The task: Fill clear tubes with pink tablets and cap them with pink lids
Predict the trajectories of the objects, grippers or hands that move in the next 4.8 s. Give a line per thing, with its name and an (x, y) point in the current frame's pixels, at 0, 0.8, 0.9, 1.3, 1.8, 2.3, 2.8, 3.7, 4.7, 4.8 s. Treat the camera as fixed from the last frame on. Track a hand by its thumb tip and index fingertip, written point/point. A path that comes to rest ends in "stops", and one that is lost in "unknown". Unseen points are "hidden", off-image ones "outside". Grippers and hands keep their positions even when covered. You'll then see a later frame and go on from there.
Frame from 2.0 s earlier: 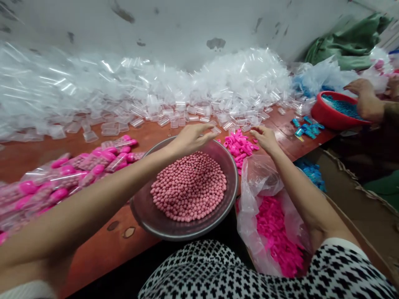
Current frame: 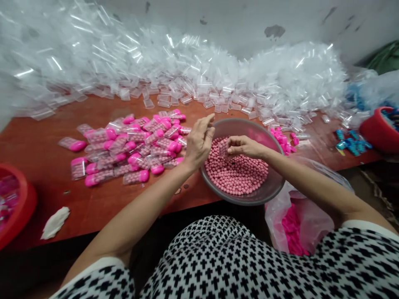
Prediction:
clear plastic tube: (224, 149) (240, 154) (239, 154) (239, 149) (241, 146) (240, 147) (236, 150) (237, 148) hidden hidden
pink lid: hidden hidden hidden hidden hidden (252, 143) (244, 149) (246, 147) hidden hidden
left hand: (213, 127)/(216, 115) (244, 159)/(240, 154) (244, 159)/(239, 155) (246, 148)/(239, 147) (248, 146)/(243, 143) (246, 148)/(244, 145) (241, 152)/(245, 150) (240, 150)/(245, 145) (175, 110)/(168, 96) (189, 119)/(185, 108)
right hand: (227, 152)/(227, 150) (245, 158)/(238, 155) (245, 159)/(239, 157) (292, 134)/(290, 135) unknown

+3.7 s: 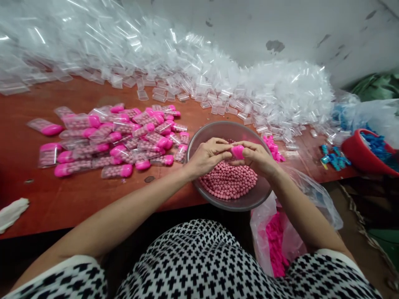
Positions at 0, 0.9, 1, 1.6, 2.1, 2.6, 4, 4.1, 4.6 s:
clear plastic tube: hidden hidden hidden hidden (237, 150) (213, 167) (236, 155) (237, 159) (237, 165)
left hand: (231, 154)/(237, 150) (169, 106)/(163, 90) (183, 118)/(180, 105) (217, 144)/(221, 138) (242, 147)/(233, 144) (223, 155)/(222, 148) (240, 161)/(235, 152) (241, 162)/(235, 154) (244, 171)/(238, 164)
right hand: (241, 150)/(232, 148) (266, 122)/(262, 124) (262, 123)/(259, 125) (248, 123)/(247, 116) (239, 157)/(238, 144) (220, 171)/(218, 170) (242, 159)/(237, 150) (243, 160)/(237, 156) (241, 168)/(235, 166)

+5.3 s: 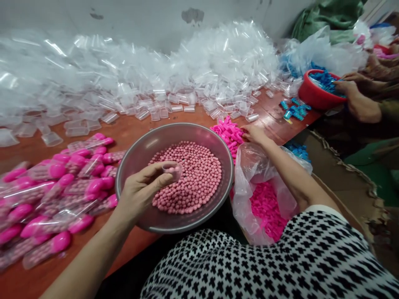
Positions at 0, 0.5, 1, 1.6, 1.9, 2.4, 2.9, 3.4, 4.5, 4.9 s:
clear plastic tube: (173, 172) (170, 174) (161, 177) (161, 184) (167, 185) (148, 182) (158, 184) (122, 179) hidden hidden
pink lid: hidden (208, 142) (176, 172) (170, 181) (173, 183) (167, 172) (168, 180) (132, 167) hidden hidden
clear plastic tube: hidden hidden hidden hidden hidden hidden hidden hidden (156, 121) (152, 181)
left hand: (179, 174)/(177, 166) (172, 177)/(176, 166) (161, 183)/(172, 168) (167, 188)/(176, 179) (169, 188)/(180, 183) (155, 184)/(167, 170) (166, 184)/(171, 177) (118, 177)/(128, 165) (136, 168)/(137, 153) (147, 175)/(146, 183)
right hand: (243, 136)/(240, 131) (213, 148)/(208, 143) (171, 176)/(181, 164) (173, 188)/(175, 183) (176, 189)/(176, 191) (184, 179)/(182, 163) (162, 180)/(165, 184) (135, 161)/(142, 165) (158, 120)/(154, 113) (161, 184)/(150, 172)

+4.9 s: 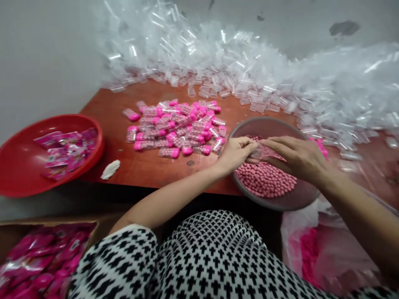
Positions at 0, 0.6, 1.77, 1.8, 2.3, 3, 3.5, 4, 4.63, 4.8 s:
clear plastic tube: (261, 151) (241, 157) (272, 159) (271, 159) (271, 153) (270, 148) (271, 152) (266, 155) (272, 154) (271, 155)
pink lid: hidden hidden hidden hidden hidden (327, 127) (281, 152) (273, 155) (284, 156) (282, 156)
left hand: (264, 145)/(259, 150) (250, 144)/(247, 136) (280, 166)/(272, 159) (280, 166)/(271, 158) (277, 152)/(268, 148) (281, 145)/(273, 147) (280, 160)/(279, 154) (276, 158)/(275, 161) (276, 160)/(281, 156) (275, 160)/(280, 156)
right hand: (265, 157)/(259, 144) (246, 166)/(240, 161) (273, 167)/(272, 165) (274, 166)/(272, 165) (327, 140)/(321, 142) (322, 130)/(319, 124) (283, 156)/(278, 149) (276, 159)/(269, 151) (294, 155)/(274, 153) (287, 155)/(270, 159)

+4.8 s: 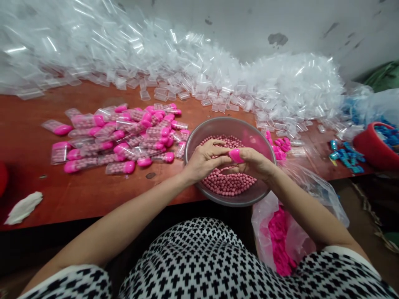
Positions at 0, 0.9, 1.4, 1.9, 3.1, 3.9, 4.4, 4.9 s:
clear plastic tube: hidden hidden hidden (228, 136) (223, 149) (226, 148) (221, 148) (225, 151)
left hand: (231, 159)/(236, 154) (173, 114)/(164, 99) (221, 144)/(226, 134) (232, 140)/(234, 135) (227, 155)/(227, 148) (231, 149)/(227, 144) (224, 136)/(225, 140) (231, 155)/(231, 146)
right hand: (237, 154)/(226, 159) (265, 119)/(265, 121) (255, 123)/(260, 120) (230, 145)/(230, 134) (226, 158)/(225, 141) (293, 142)/(289, 140) (289, 140)/(288, 141) (242, 154)/(239, 142)

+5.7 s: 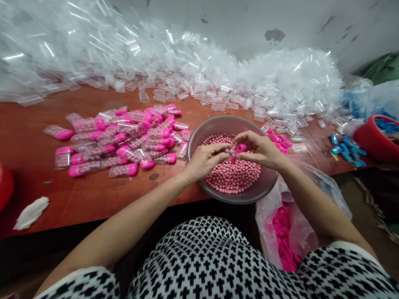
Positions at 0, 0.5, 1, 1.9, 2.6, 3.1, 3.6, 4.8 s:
clear plastic tube: (229, 152) (228, 152) (221, 149) (222, 156) (225, 154) (218, 148) hidden hidden
pink lid: (239, 151) (241, 145) (229, 146) (228, 154) (235, 153) (227, 145) hidden hidden
left hand: (230, 155)/(235, 147) (230, 155)/(233, 148) (228, 152)/(233, 145) (227, 157)/(235, 155) (231, 158)/(235, 153) (223, 147)/(226, 142) (177, 126)/(175, 113) (234, 147)/(230, 152)
right hand: (238, 157)/(236, 145) (241, 148)/(241, 135) (229, 151)/(225, 141) (229, 157)/(225, 156) (236, 153)/(227, 154) (231, 139)/(220, 147) unknown

